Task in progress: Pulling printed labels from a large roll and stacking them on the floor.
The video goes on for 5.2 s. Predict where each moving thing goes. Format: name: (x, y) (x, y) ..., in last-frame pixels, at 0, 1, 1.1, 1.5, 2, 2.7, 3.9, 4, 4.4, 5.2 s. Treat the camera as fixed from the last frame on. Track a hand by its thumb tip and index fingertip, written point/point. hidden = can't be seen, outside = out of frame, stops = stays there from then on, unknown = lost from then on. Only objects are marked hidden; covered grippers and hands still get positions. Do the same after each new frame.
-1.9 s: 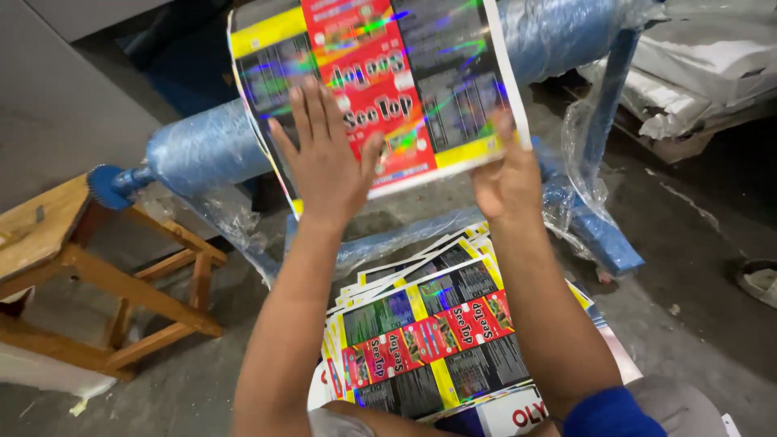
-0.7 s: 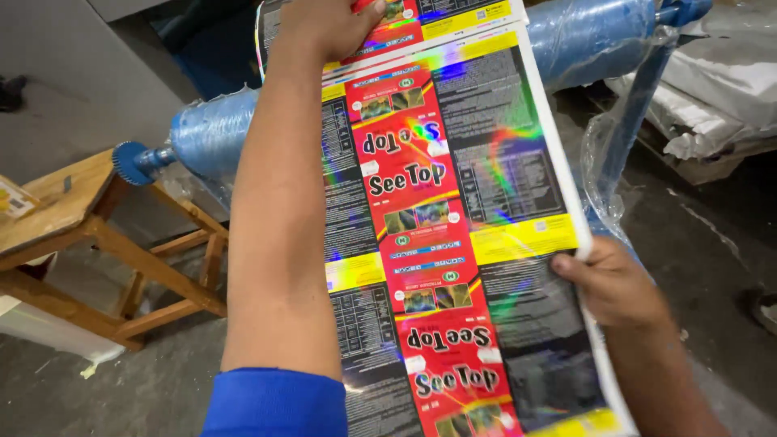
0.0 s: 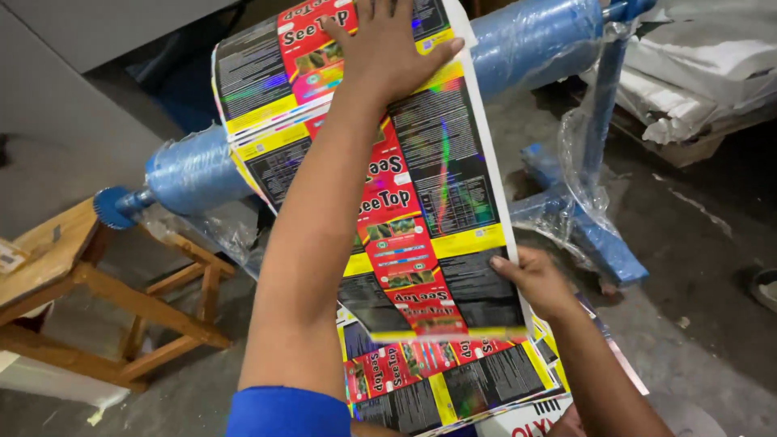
large roll of printed labels: (352, 91) (360, 106) (357, 109) (352, 116) (347, 87) (350, 88) (343, 102) (343, 103) (354, 105) (344, 92)
SeeTop label sheet: (395, 243) (397, 351) (397, 351) (397, 351) (397, 351) (397, 351) (397, 351) (397, 351) hidden hidden
SeeTop label sheet: hidden hidden hidden (351, 107) (377, 205) (403, 290) (407, 302) (431, 322) (425, 351) (425, 351)
left hand: (455, 49)/outside (319, 42)/(286, 13) (321, 48)/(286, 20) (363, 149)/(309, 104) (323, 41)/(289, 12) (337, 43)/(298, 4) unknown
right hand: (494, 265)/(483, 261) (425, 255)/(420, 245) (442, 199)/(434, 187) (480, 171)/(483, 160) (489, 269)/(474, 244) (531, 273)/(512, 262) (464, 276)/(476, 282) (461, 269)/(465, 265) (430, 242)/(425, 233) (486, 240)/(493, 238)

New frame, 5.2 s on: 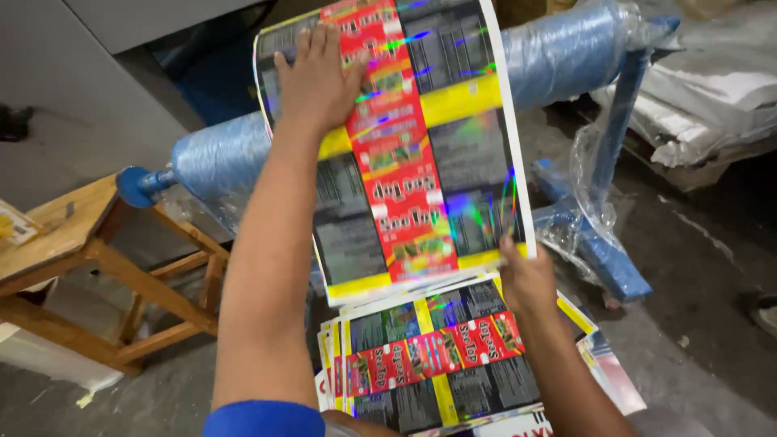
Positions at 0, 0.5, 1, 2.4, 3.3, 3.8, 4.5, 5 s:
large roll of printed labels: (379, 85) (372, 61) (384, 59) hidden (370, 93) (374, 83) (380, 68) (376, 84)
SeeTop label sheet: (395, 134) (403, 207) (420, 252) (431, 347) stops
SeeTop label sheet: hidden hidden hidden hidden (380, 137) (400, 196) (415, 273) (414, 234)
left hand: (362, 61)/(327, 23) (352, 21)/(329, 17) (364, 26)/(344, 20) unknown
right hand: (503, 241)/(510, 240) (476, 213)/(470, 207) (571, 269)/(553, 240) (438, 252)/(438, 241) (496, 247)/(500, 251) (471, 218)/(464, 202) (536, 287)/(518, 258) (494, 258)/(486, 260)

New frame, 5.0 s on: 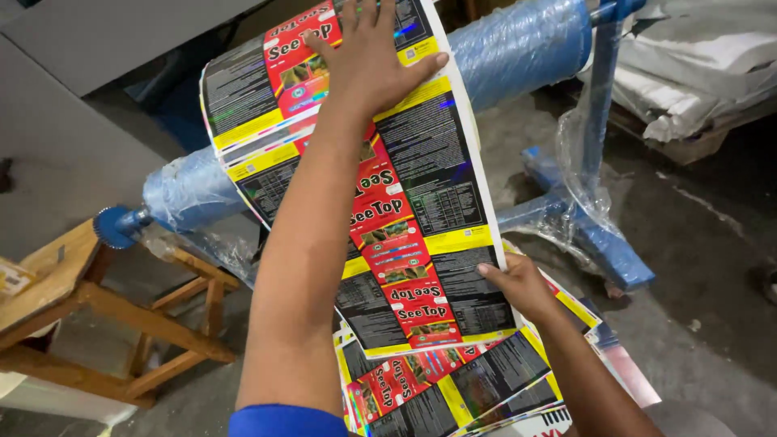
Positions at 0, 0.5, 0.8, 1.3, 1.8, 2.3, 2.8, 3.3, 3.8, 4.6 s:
large roll of printed labels: (334, 103) (322, 105) (336, 110) (339, 110) (330, 98) (332, 85) (337, 75) (323, 96) (335, 117) (331, 120)
SeeTop label sheet: (395, 252) (405, 329) (425, 353) (417, 371) (417, 371) (417, 371) (417, 371) (417, 371) (417, 371) hidden
SeeTop label sheet: hidden hidden hidden (308, 83) (322, 171) (368, 239) (357, 316) (386, 253) (416, 341) (413, 377)
left hand: (442, 62)/outside (394, 45)/(363, 22) (298, 40)/(254, 24) (348, 130)/(280, 86) (286, 61)/(251, 32) (297, 42)/(269, 19) (316, 53)/(272, 18) (434, 48)/outside (336, 26)/(319, 22) (327, 173)/(273, 133)
right hand: (482, 269)/(475, 271) (464, 299)/(470, 292) (429, 289)/(426, 276) (478, 157)/(473, 143) (486, 276)/(485, 268) (466, 238)/(460, 225) (529, 291)/(513, 264) (477, 267)/(472, 267) (475, 303)/(477, 293) (475, 153)/(477, 148)

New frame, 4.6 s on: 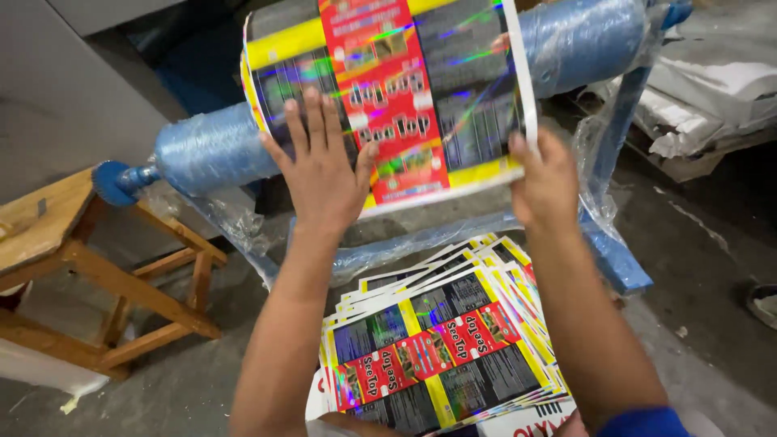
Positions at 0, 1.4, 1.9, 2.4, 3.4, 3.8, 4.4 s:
large roll of printed labels: (382, 91) (375, 71) (381, 84) (378, 90) (374, 101) (373, 79) (373, 71)
SeeTop label sheet: (386, 67) (423, 296) (413, 236) (411, 302) (411, 341) stops
SeeTop label sheet: hidden hidden hidden hidden (382, 109) (393, 189) (411, 246)
left hand: (372, 144)/(324, 99) (362, 30)/outside (492, 74)/outside unknown
right hand: (516, 139)/(517, 134) (560, 308)/(541, 299) (495, 246)/(485, 245) (472, 275)/(477, 277) (510, 205)/(510, 205) (494, 254)/(485, 238) (501, 272)/(491, 265)

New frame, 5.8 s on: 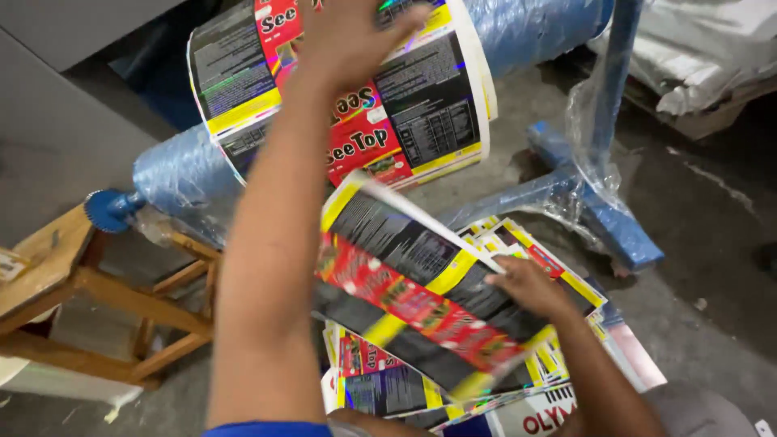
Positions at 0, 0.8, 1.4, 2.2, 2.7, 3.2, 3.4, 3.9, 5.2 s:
large roll of printed labels: (342, 85) (354, 107) (342, 88) (353, 68) (348, 92) (351, 90) (352, 90) (356, 100) (351, 62)
SeeTop label sheet: (419, 303) (425, 371) (425, 371) (425, 371) (425, 371) (425, 371) (425, 371) hidden hidden
SeeTop label sheet: hidden (346, 92) (386, 217) (410, 292) (407, 234) (429, 297) (442, 318) (423, 352) (423, 352)
SeeTop label sheet: hidden hidden hidden hidden hidden hidden hidden (349, 76) (409, 287)
left hand: (419, 22)/outside (353, 130)/(294, 87) (316, 38)/(281, 1) (345, 40)/outside (463, 52)/outside unknown
right hand: (485, 283)/(486, 274) (508, 135)/(503, 130) (513, 265)/(501, 238) (548, 281)/(529, 266) (494, 238)/(487, 235) (483, 260)/(481, 253) (446, 264)/(443, 255) (494, 149)/(487, 138) (565, 289)/(546, 269)

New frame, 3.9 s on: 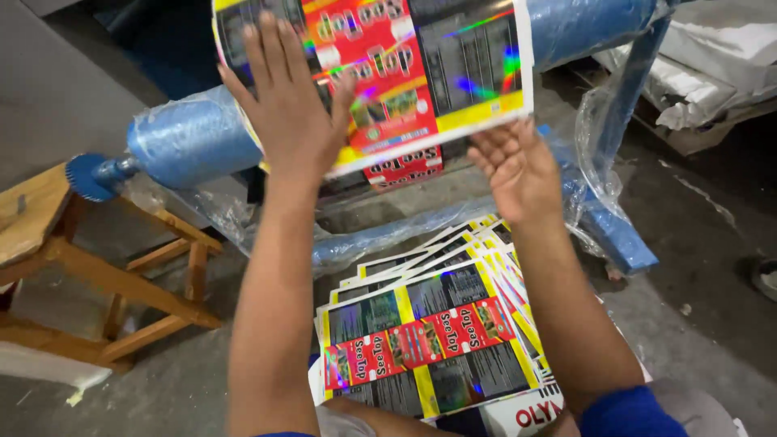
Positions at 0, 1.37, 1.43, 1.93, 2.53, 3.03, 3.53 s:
large roll of printed labels: (374, 79) (369, 38) (374, 38) (367, 79) (359, 82) (363, 75) (366, 74)
SeeTop label sheet: (376, 49) (423, 281) (430, 284) (409, 232) (455, 317) (428, 333) (428, 333)
SeeTop label sheet: hidden hidden hidden hidden hidden (361, 33) (368, 97)
left hand: (349, 76)/(285, 25) (360, 0)/outside (374, 2)/outside (481, 43)/outside outside (326, 38)/outside (359, 156)/(307, 109)
right hand: (512, 141)/(505, 130) (586, 289)/(566, 267) (564, 288)/(547, 267) (490, 236)/(482, 232) (472, 265)/(465, 254) (499, 166)/(494, 151) (502, 183)/(495, 167)

